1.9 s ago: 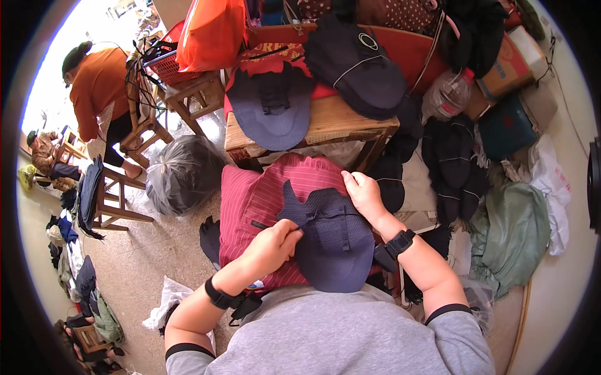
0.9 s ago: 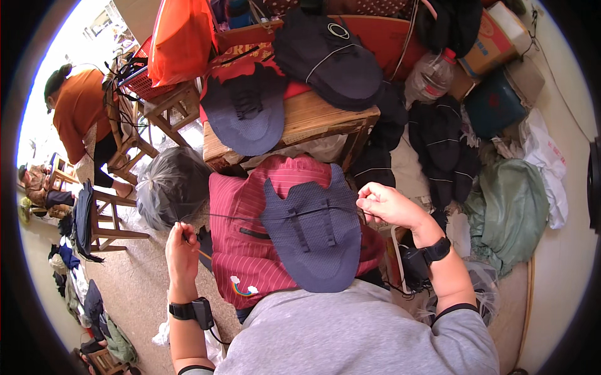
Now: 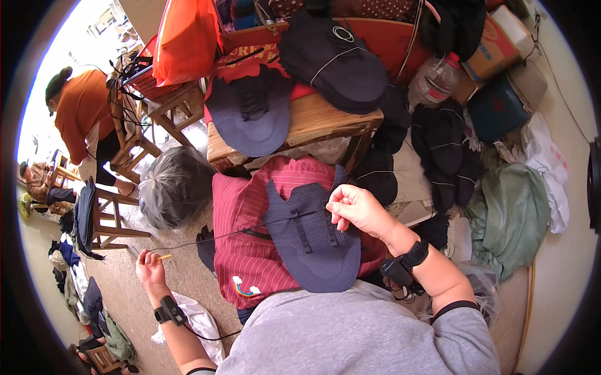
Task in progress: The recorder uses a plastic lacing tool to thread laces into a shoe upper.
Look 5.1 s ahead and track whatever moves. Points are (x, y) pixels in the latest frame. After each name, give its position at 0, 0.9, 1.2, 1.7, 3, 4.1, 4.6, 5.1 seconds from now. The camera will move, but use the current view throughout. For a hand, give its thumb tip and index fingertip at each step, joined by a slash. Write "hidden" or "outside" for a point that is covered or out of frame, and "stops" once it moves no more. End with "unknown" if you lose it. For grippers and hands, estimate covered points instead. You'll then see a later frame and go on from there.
navy mesh shoe upper: (316, 232) (316, 232) (316, 232) (316, 232) (322, 241) (320, 242) (337, 229) (337, 229)
yellow plastic lacing tool: (164, 257) (292, 258) (289, 265) (341, 207) (326, 209) (305, 235) (343, 200) (330, 205)
black shoelace: (263, 223) (224, 205) (226, 207) (293, 213) (314, 206) (322, 215) (307, 207) (301, 207)
left hand: (139, 250)/(139, 254) (272, 210)/(291, 209) (281, 218)/(301, 216) (276, 218)/(278, 208) (315, 237)/(310, 212) (303, 252)/(290, 254) (317, 247)/(324, 230) (314, 247)/(328, 230)
right hand: (327, 204)/(329, 206) (301, 244)/(276, 240) (298, 251)/(285, 247) (353, 212)/(350, 217) (337, 207)/(340, 205) (330, 196)/(330, 195) (356, 198)/(354, 198) (335, 202)/(338, 199)

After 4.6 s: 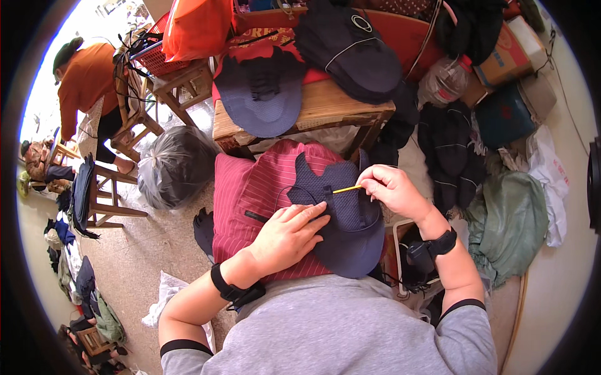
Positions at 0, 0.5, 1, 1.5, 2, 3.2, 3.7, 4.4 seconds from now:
navy mesh shoe upper: (344, 217) (342, 219) (343, 222) (338, 227) (338, 228) (336, 224) (329, 220) (311, 215)
yellow plastic lacing tool: (347, 189) (334, 194) (335, 192) (305, 220) (298, 249) hidden hidden hidden
black shoelace: (310, 194) (304, 193) (321, 197) (325, 207) (319, 208) (314, 207) (320, 194) (307, 192)
left hand: (318, 236)/(327, 219) (314, 236)/(330, 219) (318, 206)/(305, 200) (299, 234)/(286, 234) (301, 226)/(296, 215) (212, 211)/(216, 196) (297, 200)/(289, 197) (266, 207)/(276, 195)
right hand: (361, 188)/(359, 188) (339, 191)/(342, 188) (330, 200)/(338, 195) (327, 218)/(337, 194) (324, 218)/(337, 192) (342, 197)/(343, 190) (342, 192)/(341, 186) (337, 193)/(337, 194)

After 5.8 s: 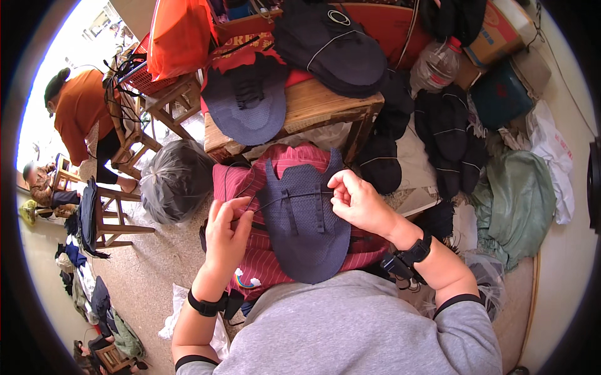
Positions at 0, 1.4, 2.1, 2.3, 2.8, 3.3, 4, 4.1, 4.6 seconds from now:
navy mesh shoe upper: (305, 217) (309, 219) (318, 215) (321, 217) (322, 216) (323, 215) stops
yellow plastic lacing tool: hidden (261, 197) (307, 208) (307, 204) (317, 201) (321, 202) (353, 192) (353, 188) (393, 154)
black shoelace: (299, 195) (304, 195) (301, 194) (306, 192) (306, 189) (309, 190) (305, 191) (304, 192) (314, 193)
left hand: (248, 212)/(248, 201) (275, 196)/(277, 185) (290, 214)/(292, 207) (290, 210)/(292, 204) (301, 206)/(302, 201) (321, 214)/(321, 196) (314, 247)/(324, 223) stops
right hand: (331, 200)/(333, 189) (343, 192)/(348, 179) (351, 193)/(357, 172) (338, 212)/(343, 194) (337, 210)/(338, 195) (338, 201)/(336, 197) (349, 193)/(339, 190) (351, 189)/(340, 190) (398, 147)/(387, 153)

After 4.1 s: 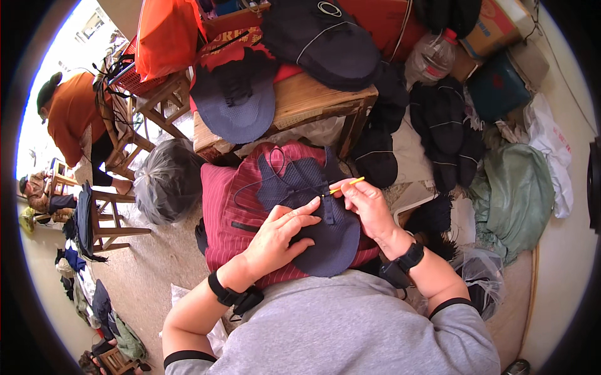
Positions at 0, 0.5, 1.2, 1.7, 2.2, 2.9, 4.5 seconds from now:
yellow plastic lacing tool: (347, 185) (388, 149) (449, 134) (493, 122) (341, 181) (321, 205) (303, 207)
black shoelace: (297, 189) (308, 190) (341, 188) (355, 186) (327, 193) (320, 189) (319, 188)
left hand: (309, 245)/(318, 220) (310, 245)/(320, 222) (306, 248)/(320, 222) (307, 243)/(329, 219) (299, 255)/(322, 235) (300, 254)/(326, 237) (305, 251)/(331, 234)
right hand: (345, 185)/(334, 186) (393, 141)/(382, 148) (445, 138)/(439, 140) (489, 123)/(482, 121) (359, 187)/(359, 181) (328, 206)/(333, 201) (322, 201)/(326, 199)

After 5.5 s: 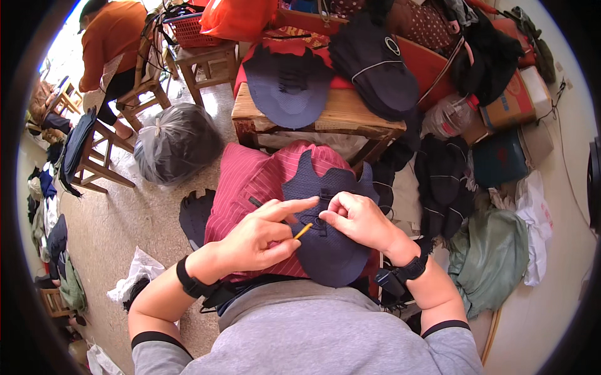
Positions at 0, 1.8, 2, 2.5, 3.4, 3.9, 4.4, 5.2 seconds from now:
navy mesh shoe upper: (332, 221) (321, 214) (324, 217) (324, 219) (326, 218) (324, 217) (334, 220) (337, 217)
yellow plastic lacing tool: (302, 232) (304, 224) (316, 219) (321, 223) (370, 223) hidden hidden (316, 223)
left hand: (298, 244)/(288, 248) (279, 218)/(284, 213) (294, 218)/(298, 215) (301, 226)/(305, 222) (321, 238)/(328, 220) (295, 268)/(316, 236) (299, 270)/(323, 245) (314, 227)/(321, 223)
right hand: (325, 213)/(333, 210) (355, 215)/(362, 198) (357, 218)/(363, 202) (342, 239)/(346, 215) (387, 223)/(385, 224) (358, 210)/(351, 218) (427, 186)/(420, 193) (330, 228)/(330, 196)

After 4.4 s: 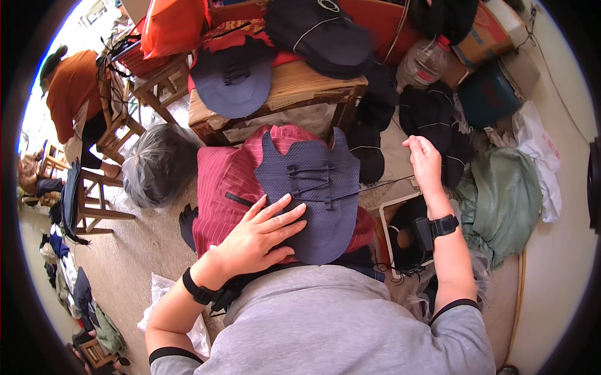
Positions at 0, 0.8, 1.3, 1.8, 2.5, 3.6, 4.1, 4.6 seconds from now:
yellow plastic lacing tool: hidden (288, 205) (277, 195) (286, 205) (299, 203) (301, 203) (320, 200) (321, 204)
left hand: (289, 255)/(306, 225) (286, 209)/(292, 203) (272, 203)/(286, 191) (277, 210)/(279, 205) (293, 209)/(291, 201) (293, 194)/(292, 211) (295, 196)/(294, 214) (309, 209)/(295, 214)
right hand: (409, 138)/(404, 147) (303, 207)/(296, 173) (316, 213)/(314, 204) (320, 218)/(315, 199) (318, 215)/(311, 199) (322, 201)/(322, 198) (337, 201)/(338, 197) (330, 206)/(341, 201)

